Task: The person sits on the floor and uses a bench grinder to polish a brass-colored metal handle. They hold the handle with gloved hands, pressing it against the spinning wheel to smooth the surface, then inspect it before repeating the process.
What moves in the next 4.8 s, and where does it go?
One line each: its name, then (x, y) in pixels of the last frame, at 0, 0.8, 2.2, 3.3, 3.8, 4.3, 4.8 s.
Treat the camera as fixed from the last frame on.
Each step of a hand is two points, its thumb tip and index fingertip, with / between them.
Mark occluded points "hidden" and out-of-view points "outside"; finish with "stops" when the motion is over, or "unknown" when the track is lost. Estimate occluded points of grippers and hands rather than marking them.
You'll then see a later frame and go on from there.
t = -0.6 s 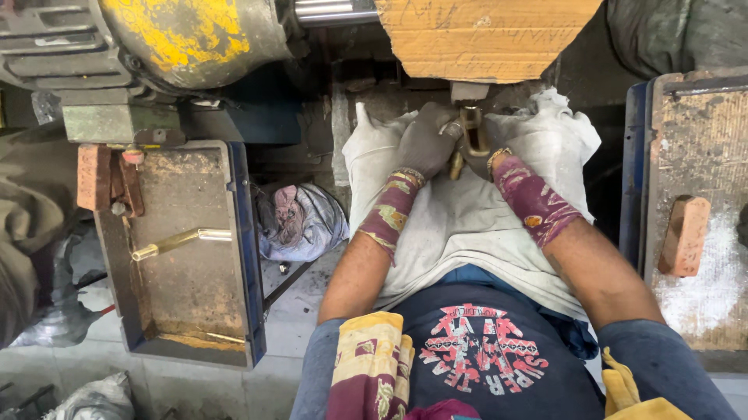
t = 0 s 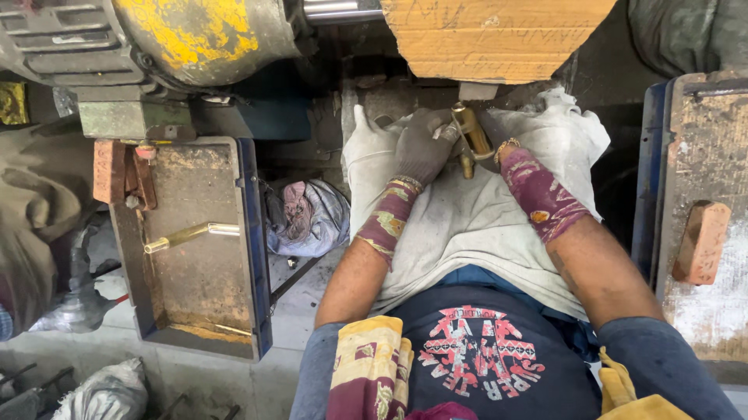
L-shaped brass handle: (470, 135) (474, 229) (536, 221) outside (719, 197) stops
left hand: (455, 127)/(453, 115) (464, 203)/(468, 175) (456, 210)/(453, 189) (425, 193)/(417, 174) (424, 188)/(420, 172) (419, 184)/(420, 167) (419, 182)/(418, 165)
right hand: (463, 138)/(457, 114) (453, 190)/(454, 169) (528, 193)/(538, 179) (723, 232)/(728, 227) (652, 221)/(662, 212) (617, 230)/(663, 225) (612, 228)/(656, 225)

